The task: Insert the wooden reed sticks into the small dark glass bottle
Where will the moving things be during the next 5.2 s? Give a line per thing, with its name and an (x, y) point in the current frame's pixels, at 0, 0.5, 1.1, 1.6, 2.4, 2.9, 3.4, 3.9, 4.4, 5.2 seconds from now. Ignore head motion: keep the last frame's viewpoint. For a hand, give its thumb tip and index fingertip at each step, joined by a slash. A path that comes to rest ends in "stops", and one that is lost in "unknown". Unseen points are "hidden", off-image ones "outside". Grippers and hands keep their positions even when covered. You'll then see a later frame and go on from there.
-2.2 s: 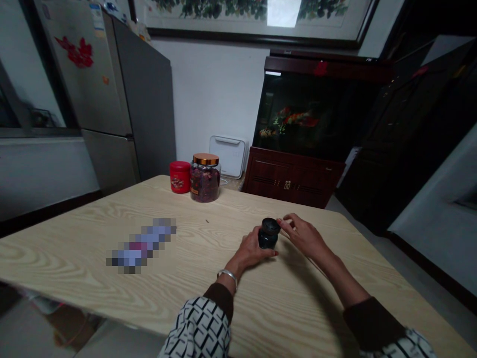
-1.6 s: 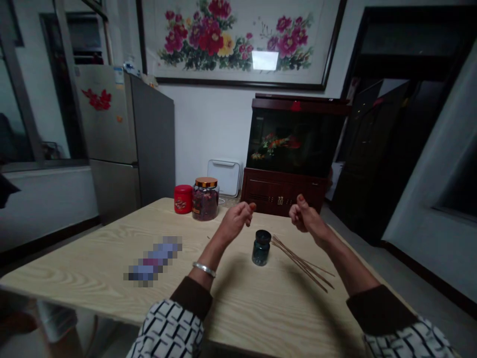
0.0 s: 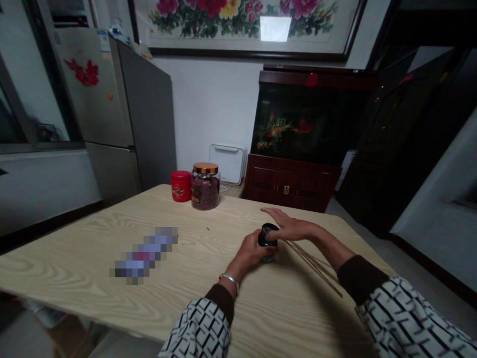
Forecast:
round dark bottle cap: (270, 230) (267, 228) (290, 255) (284, 268) stops
thin wooden reed stick: hidden hidden hidden (311, 258) (308, 202) (291, 206) (276, 210) stops
thin wooden reed stick: hidden hidden hidden hidden hidden hidden hidden (305, 250) (304, 247) (303, 205)
right hand: (267, 238)/(261, 214) (265, 236)/(267, 222) (284, 259)/(294, 247) (306, 257)/(309, 259) (306, 206)/(306, 208) (285, 211)/(286, 213) (300, 235)/(301, 238) (301, 249)/(300, 250) (300, 247)/(299, 248) (298, 210)/(301, 208)

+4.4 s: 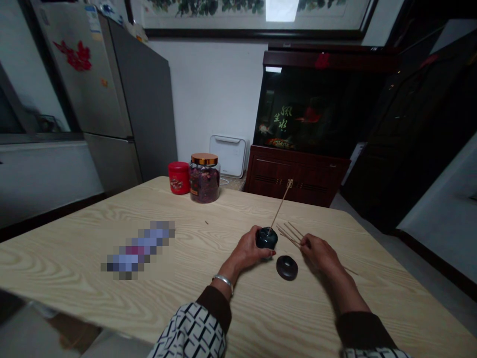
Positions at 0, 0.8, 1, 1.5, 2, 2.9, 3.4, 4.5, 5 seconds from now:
thin wooden reed stick: (310, 246) (306, 199) (310, 198) (274, 201) stops
thin wooden reed stick: hidden hidden hidden hidden (318, 250) (302, 195) (279, 203) stops
thin wooden reed stick: hidden hidden hidden hidden hidden hidden hidden (326, 200) (293, 200)
right hand: (305, 245)/(303, 245) (306, 206)/(308, 203) (306, 205)/(307, 202) (289, 216)/(286, 218) (316, 244)/(314, 247) (300, 202)/(303, 203) (301, 230)/(301, 232) (314, 208)/(316, 210) (283, 216)/(285, 218)

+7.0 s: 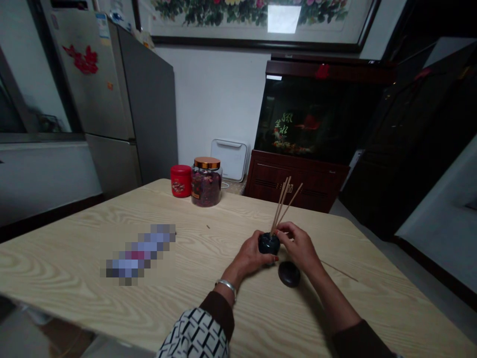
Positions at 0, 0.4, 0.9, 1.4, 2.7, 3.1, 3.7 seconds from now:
small dark glass bottle: (268, 246) (268, 246) (269, 246) (269, 246) (269, 246) (271, 246) (270, 224)
thin wooden reed stick: (279, 207) (279, 207) (279, 207) (279, 207) (279, 207) (279, 207) (276, 190)
thin wooden reed stick: (280, 204) (280, 204) (280, 204) (280, 204) (280, 204) (280, 204) (280, 189)
thin wooden reed stick: (282, 204) (282, 204) (282, 204) (282, 204) (282, 204) (282, 204) (283, 189)
thin wooden reed stick: (290, 205) (290, 205) (290, 205) (290, 205) (290, 205) (290, 205) (287, 195)
thin wooden reed stick: (282, 207) (279, 206) (279, 206) (279, 206) (279, 206) (279, 206) (281, 192)
thin wooden reed stick: (323, 263) (321, 261) (326, 260) (316, 213) (276, 206) (276, 206) (278, 192)
left hand: (277, 260)/(269, 240) (277, 260)/(269, 240) (278, 260)/(269, 240) (278, 261)/(270, 239) (275, 261)/(269, 240) (270, 265)/(265, 230) (255, 246)/(258, 237)
right hand: (280, 228)/(279, 230) (329, 263)/(325, 262) (333, 263)/(331, 266) (304, 223)/(306, 221) (271, 249)/(273, 235) (266, 253)/(269, 236) (268, 227)/(276, 216)

